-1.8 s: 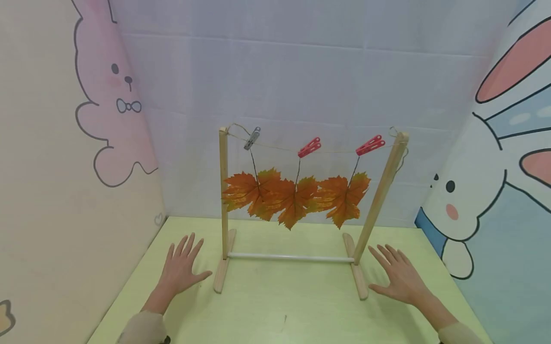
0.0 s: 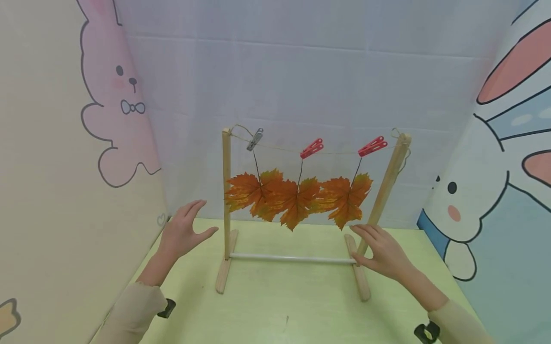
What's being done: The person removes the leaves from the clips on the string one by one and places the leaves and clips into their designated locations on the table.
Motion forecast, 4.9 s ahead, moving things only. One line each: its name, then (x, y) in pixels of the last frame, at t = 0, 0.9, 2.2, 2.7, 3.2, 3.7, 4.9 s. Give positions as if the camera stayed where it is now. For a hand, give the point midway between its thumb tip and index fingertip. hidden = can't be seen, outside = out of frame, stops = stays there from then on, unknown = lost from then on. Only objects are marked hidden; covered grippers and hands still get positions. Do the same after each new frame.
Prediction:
left hand: (209, 217) (231, 187) (251, 162) (255, 162) stops
right hand: (349, 240) (346, 224) (339, 224) (329, 210) (317, 187) (306, 173) (280, 148)

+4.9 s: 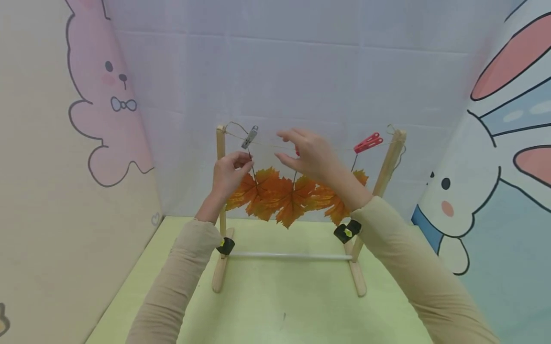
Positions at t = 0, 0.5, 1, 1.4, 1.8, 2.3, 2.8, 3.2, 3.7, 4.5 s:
orange maple leaf: (258, 192) (257, 192) (256, 191) (258, 191) (255, 190) (254, 191) (253, 192) (249, 194) stops
right hand: (275, 146) (262, 139) (259, 132) (253, 133) (250, 134) (252, 137) (256, 137) (257, 134) (260, 134) (263, 131)

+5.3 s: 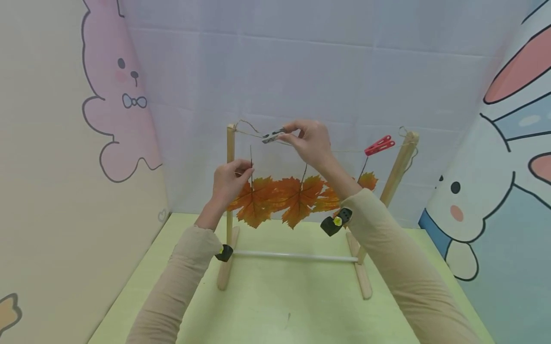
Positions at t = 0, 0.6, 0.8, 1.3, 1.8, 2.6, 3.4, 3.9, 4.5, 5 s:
orange maple leaf: (253, 201) (247, 205) (244, 208) (237, 214) (232, 226) (224, 243) (221, 257) (215, 268) (208, 279) (206, 287)
gray clothespin: (273, 137) (272, 146) (274, 147) (285, 157) (306, 176) (332, 196) (342, 226) (342, 244) (348, 259) (353, 270)
left hand: (252, 168) (246, 172) (245, 174) (240, 182) (237, 191) (231, 205) (232, 220) (229, 229) (225, 242) (223, 251)
right hand: (278, 133) (277, 141) (280, 143) (291, 156) (309, 176) (340, 199) (349, 229) (348, 244) (352, 260) (357, 271)

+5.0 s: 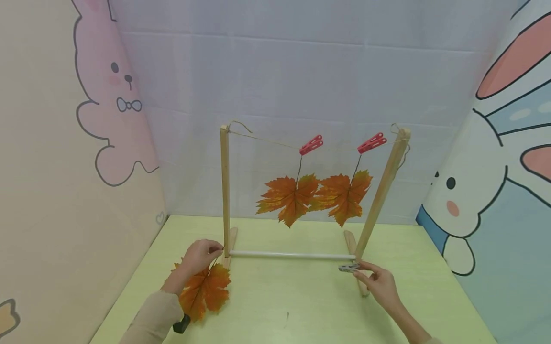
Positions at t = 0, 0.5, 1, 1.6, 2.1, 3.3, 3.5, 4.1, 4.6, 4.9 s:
orange maple leaf: (204, 288) (202, 288) (202, 297) (205, 304) (207, 304) (209, 304) (208, 304) (204, 307) stops
gray clothespin: (350, 268) (350, 277) (350, 281) (350, 287) (350, 291) (345, 301) stops
left hand: (221, 252) (221, 257) (222, 263) (225, 273) (229, 277) (232, 281) (232, 281) (233, 280) (231, 278) (230, 275)
right hand: (354, 268) (355, 277) (355, 281) (355, 287) (354, 291) (349, 304) stops

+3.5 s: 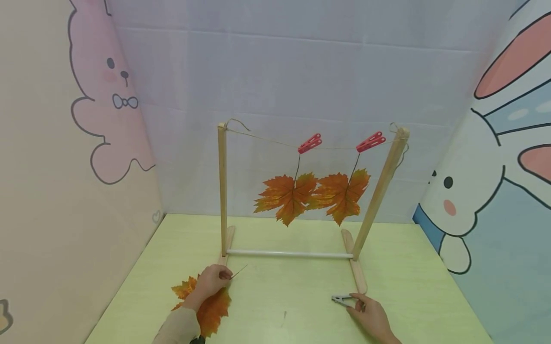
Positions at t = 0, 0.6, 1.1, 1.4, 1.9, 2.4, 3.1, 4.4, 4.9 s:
left hand: (230, 280) (231, 279) (229, 276) (227, 274) (229, 266) (231, 257) (229, 236) (235, 206) (242, 197)
right hand: (346, 303) (346, 302) (346, 301) (348, 301) (349, 294) (348, 287) (344, 272) (346, 246) (343, 234)

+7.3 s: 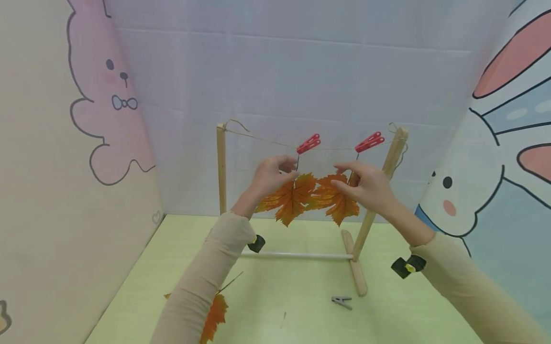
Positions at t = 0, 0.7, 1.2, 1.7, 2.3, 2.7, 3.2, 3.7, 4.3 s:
orange maple leaf: (291, 197) (290, 197) (291, 196) (288, 196) (289, 197) (288, 198) (288, 202) (286, 207) (278, 214)
left hand: (297, 169) (298, 168) (298, 171) (296, 170) (296, 171) (296, 172) (297, 174) (294, 179) (286, 184)
right hand: (332, 177) (322, 146) (315, 141) (313, 140) (314, 143) (314, 145) (317, 142) (322, 136) (322, 139)

